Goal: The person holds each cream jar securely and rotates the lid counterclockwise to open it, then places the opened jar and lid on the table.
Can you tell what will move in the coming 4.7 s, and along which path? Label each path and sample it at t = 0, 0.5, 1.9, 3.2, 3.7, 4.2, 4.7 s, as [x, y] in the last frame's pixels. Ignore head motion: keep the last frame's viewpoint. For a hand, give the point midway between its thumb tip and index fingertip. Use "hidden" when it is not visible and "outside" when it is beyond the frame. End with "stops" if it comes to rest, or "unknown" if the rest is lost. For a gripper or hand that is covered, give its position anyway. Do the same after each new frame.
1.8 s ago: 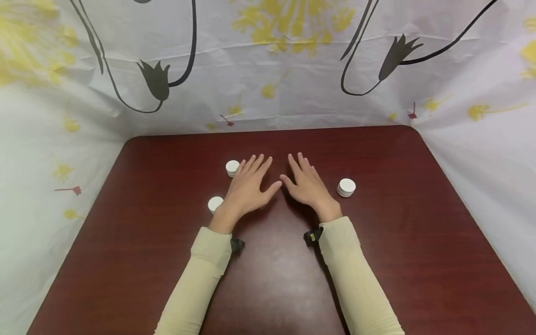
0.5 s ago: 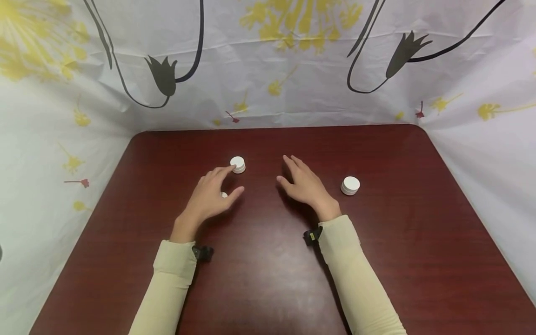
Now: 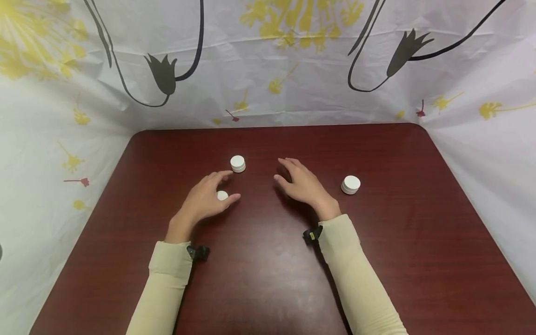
small white cream jar: [222, 198] [222, 198] [251, 184] [271, 176] stops
white round jar lid: [222, 195] [222, 195] [257, 182] [277, 172] stops
left hand: [240, 184] [237, 195] [261, 185] [280, 176] stops
right hand: [282, 168] [280, 168] [273, 175] stops

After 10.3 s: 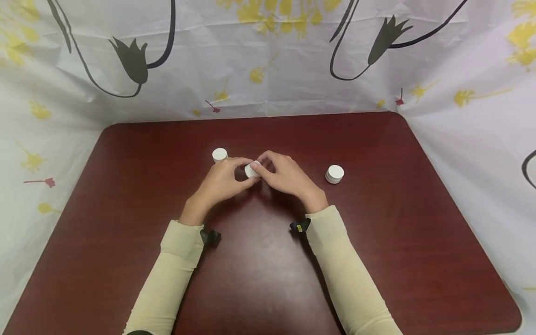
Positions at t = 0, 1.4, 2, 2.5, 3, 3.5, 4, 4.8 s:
white round jar lid: [255, 167] [255, 168] [256, 168] [258, 168] [257, 168] [261, 165] [263, 173] [264, 180]
right hand: [258, 167] [259, 169] [260, 164] [258, 165] [257, 169] [263, 168] [264, 174] [266, 179]

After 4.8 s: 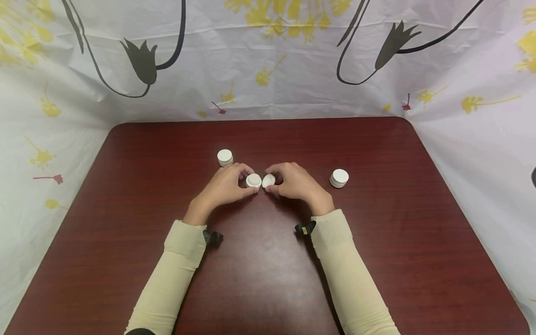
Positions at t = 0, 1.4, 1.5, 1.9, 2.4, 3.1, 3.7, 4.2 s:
small white cream jar: [225, 160] [225, 160] [225, 160] [225, 160] [225, 160] [223, 161] [227, 159] [237, 160]
white round jar lid: [224, 154] [224, 154] [224, 154] [224, 154] [224, 154] [223, 155] [227, 153] [241, 155]
left hand: [260, 183] [261, 186] [261, 185] [245, 167] [229, 156] [230, 160] [232, 159] [244, 159]
right hand: [271, 181] [273, 185] [272, 185] [263, 170] [244, 158] [231, 153] [231, 154] [242, 155]

